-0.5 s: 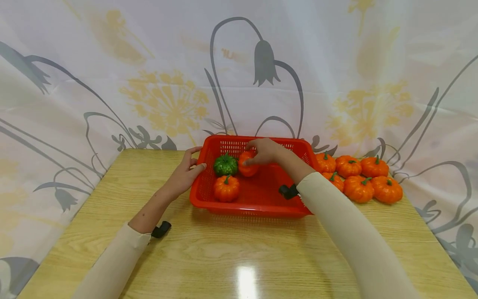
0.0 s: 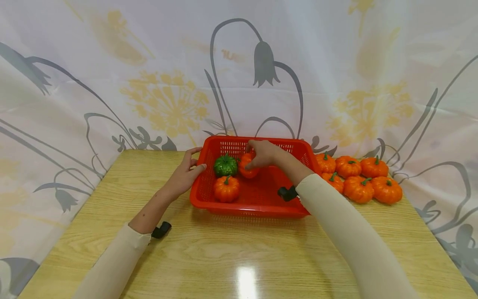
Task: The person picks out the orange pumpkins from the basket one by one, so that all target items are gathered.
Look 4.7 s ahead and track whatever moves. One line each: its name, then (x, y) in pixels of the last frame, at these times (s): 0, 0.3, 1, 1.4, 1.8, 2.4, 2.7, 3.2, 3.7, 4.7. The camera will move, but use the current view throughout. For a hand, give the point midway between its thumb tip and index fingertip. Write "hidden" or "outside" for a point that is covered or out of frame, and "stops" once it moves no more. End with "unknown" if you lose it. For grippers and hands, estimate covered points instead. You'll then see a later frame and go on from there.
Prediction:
small orange pumpkin: (249, 165) (251, 164) (255, 153) (260, 155) (268, 162) (286, 178) (297, 180) (310, 188) (329, 193) (351, 201)
right hand: (248, 160) (249, 157) (256, 151) (262, 153) (271, 162) (284, 176) (295, 179) (308, 185) (329, 192) (350, 201)

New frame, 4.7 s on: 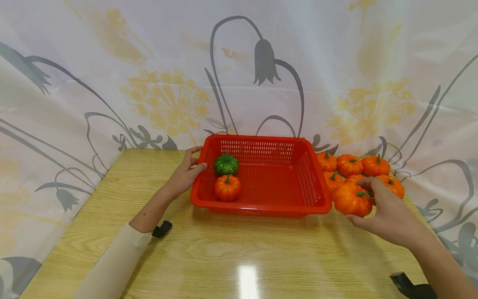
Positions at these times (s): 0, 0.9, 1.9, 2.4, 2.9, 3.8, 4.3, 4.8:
small orange pumpkin: (353, 200) (339, 211) stops
right hand: (351, 200) (338, 212) (342, 205) (339, 193) (307, 187) (259, 185) (242, 182) (231, 176)

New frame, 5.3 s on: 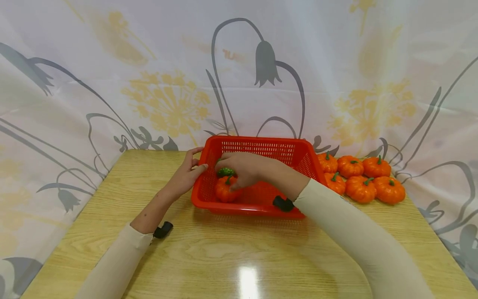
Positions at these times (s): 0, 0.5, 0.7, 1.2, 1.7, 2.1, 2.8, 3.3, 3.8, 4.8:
small orange pumpkin: (228, 189) (228, 189) (227, 190) (227, 190) (228, 180) (241, 172) (265, 171) (288, 176) (307, 185) (340, 192)
right hand: (225, 182) (227, 187) (227, 189) (227, 190) (228, 180) (238, 173) (261, 171) (283, 176) (300, 182) (335, 189)

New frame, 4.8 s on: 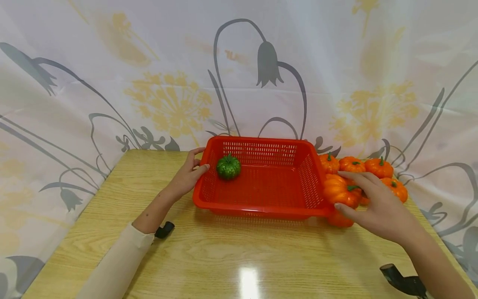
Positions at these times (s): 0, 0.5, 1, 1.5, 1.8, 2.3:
small orange pumpkin: (342, 193) (362, 198) (375, 204) (377, 209) (375, 212) (373, 213)
right hand: (336, 189) (356, 196) (367, 202) (373, 208) (373, 210) (372, 213)

